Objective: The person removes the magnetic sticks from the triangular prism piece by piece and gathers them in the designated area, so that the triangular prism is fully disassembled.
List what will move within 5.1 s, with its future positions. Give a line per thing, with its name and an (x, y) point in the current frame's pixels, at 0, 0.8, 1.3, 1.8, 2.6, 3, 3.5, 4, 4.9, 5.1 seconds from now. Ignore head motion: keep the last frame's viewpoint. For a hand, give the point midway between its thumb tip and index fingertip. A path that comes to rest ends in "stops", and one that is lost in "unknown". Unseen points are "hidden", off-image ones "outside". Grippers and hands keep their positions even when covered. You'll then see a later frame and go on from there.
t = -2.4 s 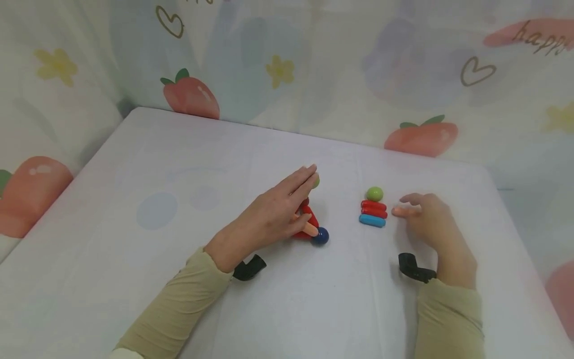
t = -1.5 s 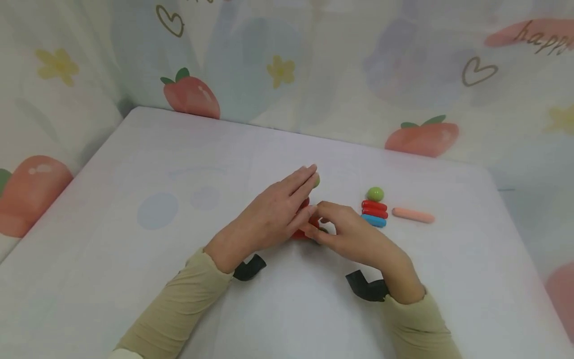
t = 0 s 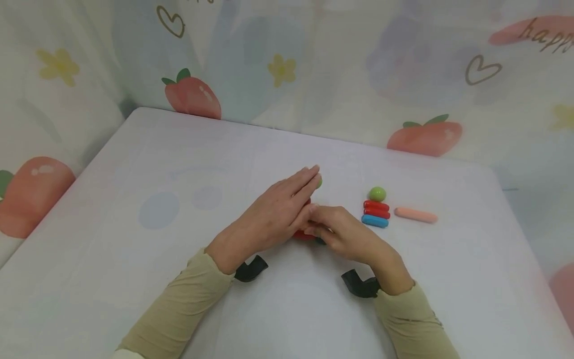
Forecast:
long peach magnetic stick: hidden (315, 222) (321, 217) (323, 217) (363, 195) (391, 189) (411, 202) (409, 215) (411, 224) (410, 223)
right hand: (313, 229) (325, 231) (329, 226) (332, 227) (367, 201) (394, 191) (411, 199) (411, 214) stops

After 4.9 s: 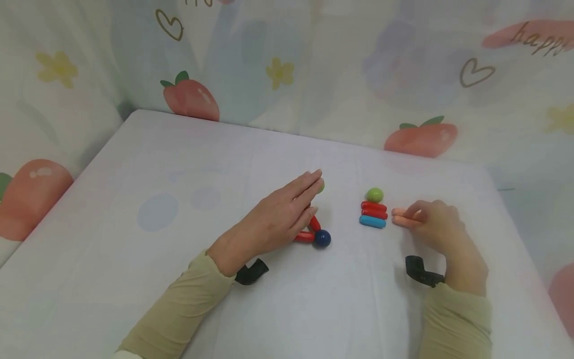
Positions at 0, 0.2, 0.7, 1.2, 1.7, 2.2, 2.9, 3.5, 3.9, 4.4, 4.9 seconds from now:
magnetic stick and ball structure: (307, 221) (306, 222) (305, 218) (297, 214) (293, 216) (300, 208) (306, 213) (311, 216) stops
green magnetic ball: hidden hidden hidden (290, 220) (291, 230) (329, 205) (333, 209) (335, 208) (335, 206) (340, 206) (346, 199)
short red magnetic stick: hidden hidden (305, 197) (305, 199) (299, 203) (308, 192) (310, 205) stops
short red magnetic stick: hidden hidden hidden (282, 230) (282, 237) (318, 220) (323, 222) (325, 223) (326, 221) (328, 218) (328, 216)
dark blue magnetic ball: (322, 238) (322, 238) (322, 238) (322, 238) (316, 238) (311, 218) (305, 192) stops
left hand: (329, 196) (329, 197) (330, 187) (311, 179) (310, 182) (295, 178) (309, 209) (322, 209) stops
right hand: (410, 220) (409, 219) (353, 211) (299, 228) (298, 233) (333, 211) (335, 214) (335, 211) (333, 208) (338, 205) (345, 199)

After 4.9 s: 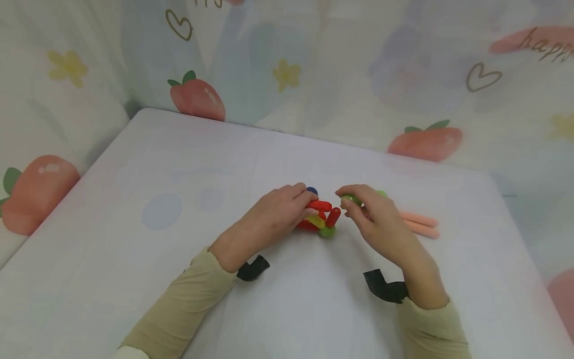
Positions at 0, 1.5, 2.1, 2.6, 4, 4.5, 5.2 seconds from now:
green magnetic ball: (352, 200) (403, 195) (395, 200) stops
short red magnetic stick: (319, 206) (319, 206) (320, 205) (319, 206) (316, 205) (325, 200) (372, 198)
right hand: (351, 200) (407, 192) (402, 198) (402, 189) (320, 208) (331, 203) (375, 198)

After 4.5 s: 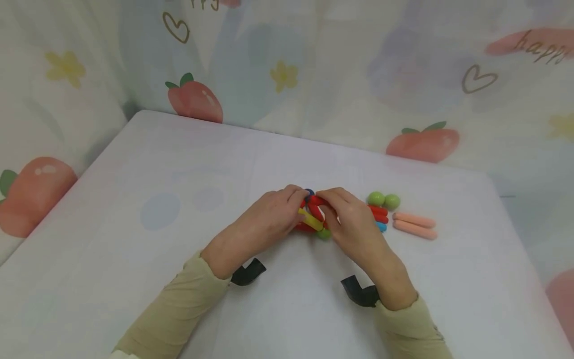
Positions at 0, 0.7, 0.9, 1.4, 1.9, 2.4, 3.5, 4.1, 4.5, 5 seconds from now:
short red magnetic stick: (321, 201) (369, 200) (378, 203) (377, 216) (372, 228) (369, 231) hidden hidden hidden hidden
right hand: (327, 204) (371, 200) (378, 205) (379, 220) (375, 230) (376, 231) (343, 218) (335, 224) stops

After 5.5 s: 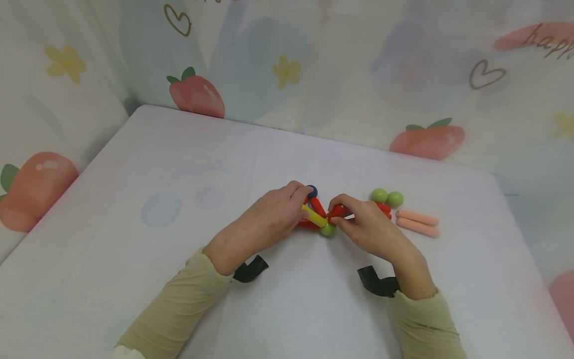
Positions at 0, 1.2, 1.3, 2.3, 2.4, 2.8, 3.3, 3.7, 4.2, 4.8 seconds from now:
magnetic stick and ball structure: (312, 214) (313, 215) (313, 214) (314, 214) (314, 214) (314, 214) (313, 214) (313, 214) (310, 216) (298, 217)
short red magnetic stick: (336, 212) (370, 197) (372, 197) (379, 209) (379, 210) (377, 224) (369, 236) (369, 234) hidden hidden
dark blue magnetic ball: (311, 191) (310, 192) (310, 192) (311, 192) (311, 192) (312, 192) (311, 192) (311, 193) (309, 193) (329, 205)
left hand: (319, 207) (320, 207) (319, 207) (320, 207) (320, 207) (321, 206) (319, 206) (320, 207) (315, 223) (285, 211)
right hand: (340, 218) (371, 194) (372, 196) (382, 210) (383, 212) (380, 224) (373, 238) (374, 236) (340, 222) (327, 235)

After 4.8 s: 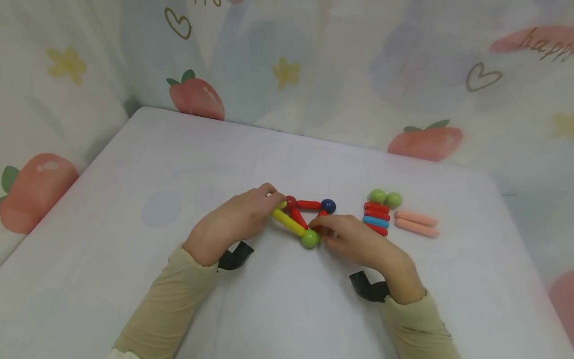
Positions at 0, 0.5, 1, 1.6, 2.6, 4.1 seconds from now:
dark blue magnetic ball: (328, 206) (326, 217) (327, 226) (329, 228) (343, 219) (391, 185)
left hand: (285, 212) (277, 199) (317, 219) stops
right hand: (327, 236) (331, 219) (329, 232) (330, 235) (342, 222) (397, 185)

